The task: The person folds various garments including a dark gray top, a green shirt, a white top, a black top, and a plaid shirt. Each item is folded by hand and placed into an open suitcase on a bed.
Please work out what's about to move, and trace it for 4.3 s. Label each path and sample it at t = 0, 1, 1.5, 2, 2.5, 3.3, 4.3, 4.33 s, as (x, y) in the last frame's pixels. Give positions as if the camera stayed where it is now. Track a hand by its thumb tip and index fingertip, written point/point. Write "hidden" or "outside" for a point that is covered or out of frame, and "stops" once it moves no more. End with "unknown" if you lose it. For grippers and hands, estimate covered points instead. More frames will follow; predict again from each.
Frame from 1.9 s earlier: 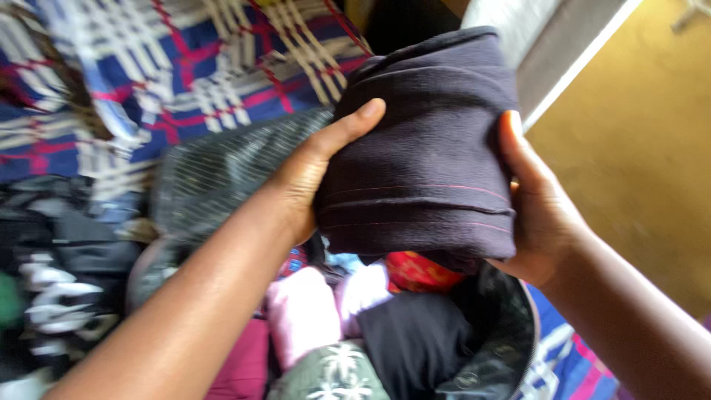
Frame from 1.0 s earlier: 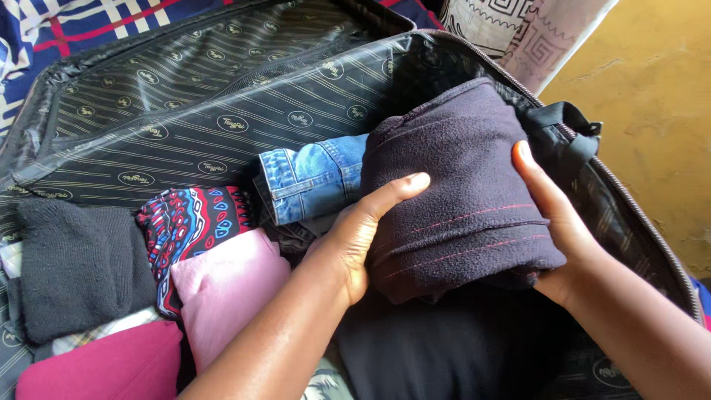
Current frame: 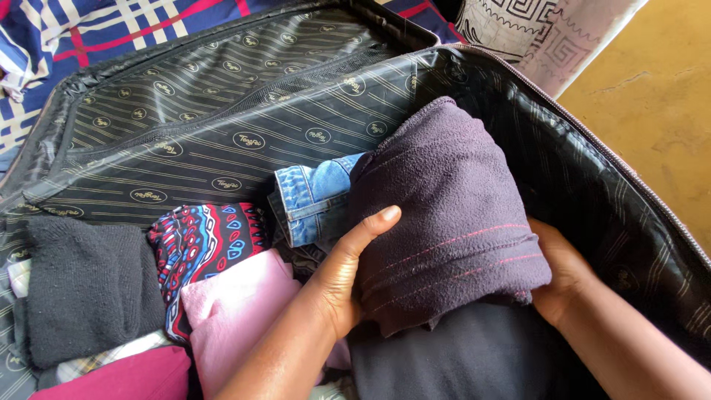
dark gray fleece top: (447, 217) (486, 262) (453, 271) stops
red garment with yellow pattern: hidden (492, 133) (428, 158) (428, 152) (426, 149) (417, 148) (434, 156) (434, 154)
left hand: (387, 214)/(410, 228) (462, 197)/(408, 207) (322, 206)/(333, 197) (398, 132)/(385, 128) (412, 134)/(397, 132) (429, 176)/(405, 105) (427, 191)/(408, 126) (425, 192)/(408, 125)
right hand: (514, 215)/(491, 219) (574, 101)/(529, 90) (503, 128)/(462, 123) (494, 145)/(474, 149) (430, 192)/(442, 117) (419, 189)/(423, 117) (446, 182)/(424, 136) (445, 181)/(424, 137)

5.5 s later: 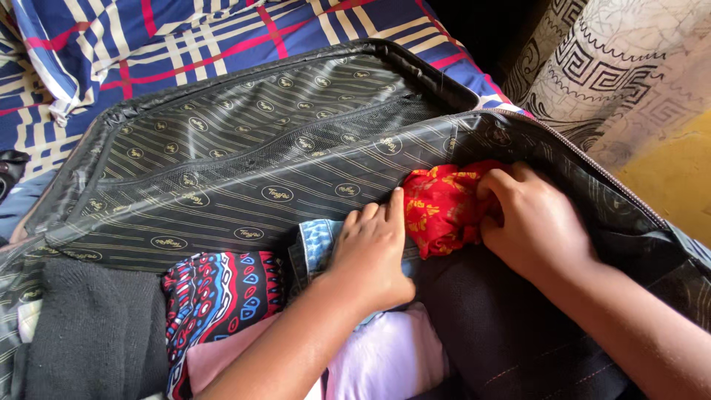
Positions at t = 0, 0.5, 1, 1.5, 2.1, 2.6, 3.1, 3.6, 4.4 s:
red garment with yellow pattern: (453, 206) (463, 201) (459, 190) (437, 177) hidden hidden hidden hidden hidden
left hand: (402, 272)/(397, 189) (435, 231)/(434, 172) (418, 237)/(437, 181) (412, 216)/(385, 146) outside outside outside outside unknown
right hand: (488, 218)/(486, 194) (476, 221)/(467, 201) (489, 210)/(489, 177) (437, 202)/(491, 122) outside outside outside outside unknown

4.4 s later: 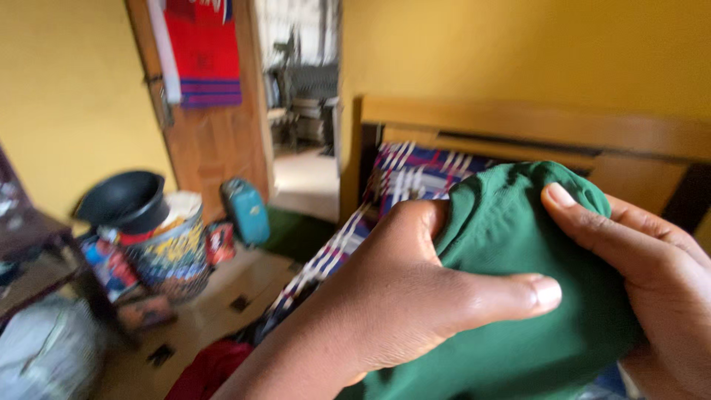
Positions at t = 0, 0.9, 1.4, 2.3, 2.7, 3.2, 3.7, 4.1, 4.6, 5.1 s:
green shirt: (517, 283) hidden hidden hidden outside hidden hidden hidden outside outside

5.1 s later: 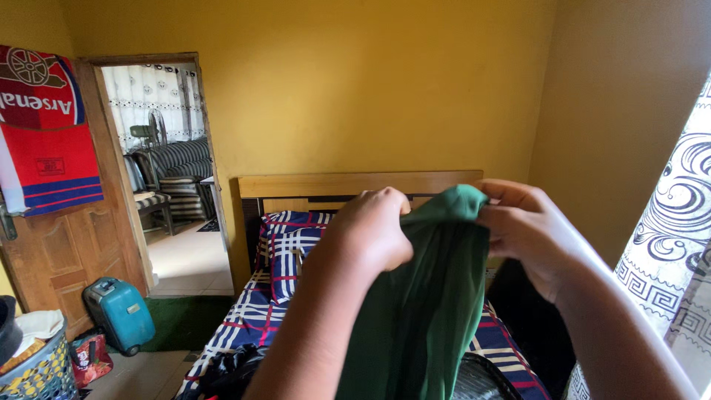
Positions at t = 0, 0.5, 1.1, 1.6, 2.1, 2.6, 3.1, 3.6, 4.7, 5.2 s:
green shirt: (422, 300) (449, 278) (436, 272) (420, 280) (434, 281) (421, 284) (451, 294) (434, 278) (434, 269) (444, 268)
left hand: (388, 244)/(401, 222) (359, 184)/(368, 152) (364, 168)/(378, 190) (426, 138)/(425, 154) (453, 164)/(425, 167) (410, 186)/(380, 156) (476, 240)/(454, 250) (387, 173)/(402, 192) (430, 220)/(435, 232) (403, 210)/(429, 218)
right hand: (468, 210)/(454, 208) (556, 176)/(522, 163) (557, 164)/(544, 156) (448, 207)/(445, 172) (473, 187)/(473, 184) (458, 237)/(439, 245) (469, 194)/(460, 230) (459, 202)/(448, 231) (489, 208)/(440, 218) (483, 240)/(448, 249)

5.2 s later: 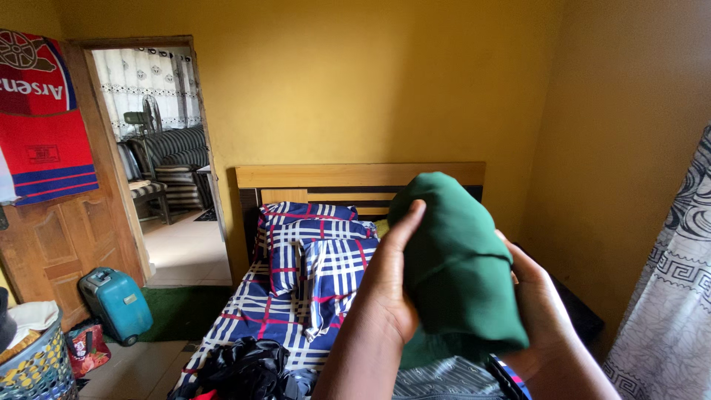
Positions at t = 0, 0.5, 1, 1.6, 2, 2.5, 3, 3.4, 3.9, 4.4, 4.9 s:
green shirt: (458, 264) (434, 268) (447, 277) (409, 250) (429, 233) (452, 237) (454, 244) (458, 249) (441, 251) (423, 281) (433, 371)
left hand: (416, 202)/(442, 211) (405, 194)/(428, 212) (391, 198)/(397, 259) (371, 201)/(376, 219) (386, 223)/(408, 226) (434, 203)/(432, 202) (399, 191)/(413, 245) (447, 213)/(420, 194) (416, 196)/(410, 212) (398, 226)/(399, 260) (397, 318)/(394, 358)
right hand: (500, 234)/(460, 243) (505, 228)/(459, 251) (497, 231)/(449, 238) (481, 245)/(422, 263) (468, 223)/(437, 215) (480, 208)/(457, 204) (490, 213)/(455, 213) (476, 227)/(451, 225) (481, 218)/(446, 217) (456, 244)/(418, 248) (458, 335)/(425, 337)

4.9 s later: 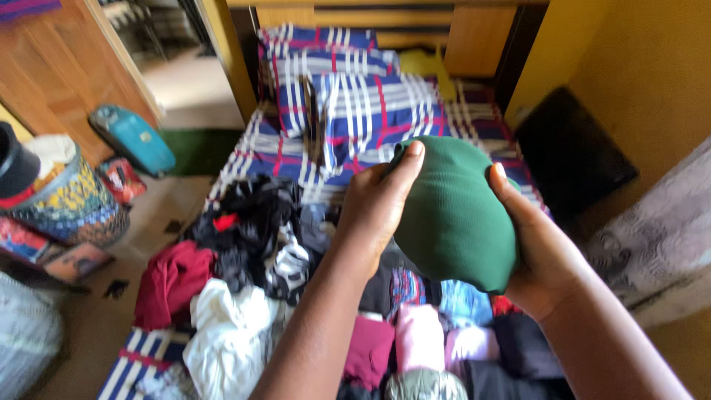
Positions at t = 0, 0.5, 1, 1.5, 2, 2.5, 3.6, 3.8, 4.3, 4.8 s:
green shirt: (455, 213) (410, 299) (377, 375) outside outside outside hidden hidden hidden hidden
white top: (231, 339) (231, 339) (231, 339) (231, 339) (231, 339) (231, 339) (231, 339) (231, 339) (231, 339) (231, 279)
left hand: (416, 149)/(406, 198) (382, 259)/(390, 270) (354, 327)/(345, 336) outside/(347, 366) outside/(353, 367) (360, 389)/(356, 366) (285, 299)/(278, 274) (265, 293)/(250, 266) (245, 282)/(240, 284) (191, 212)/(206, 215)
right hand: (498, 170)/(449, 177) (436, 265)/(410, 275) (384, 346)/(380, 347) (362, 378)/(358, 384) (369, 390)/(374, 376) outside/(378, 393) (302, 277)/(307, 247) (274, 283)/(268, 260) (255, 267)/(264, 267) (283, 226)/(280, 222)

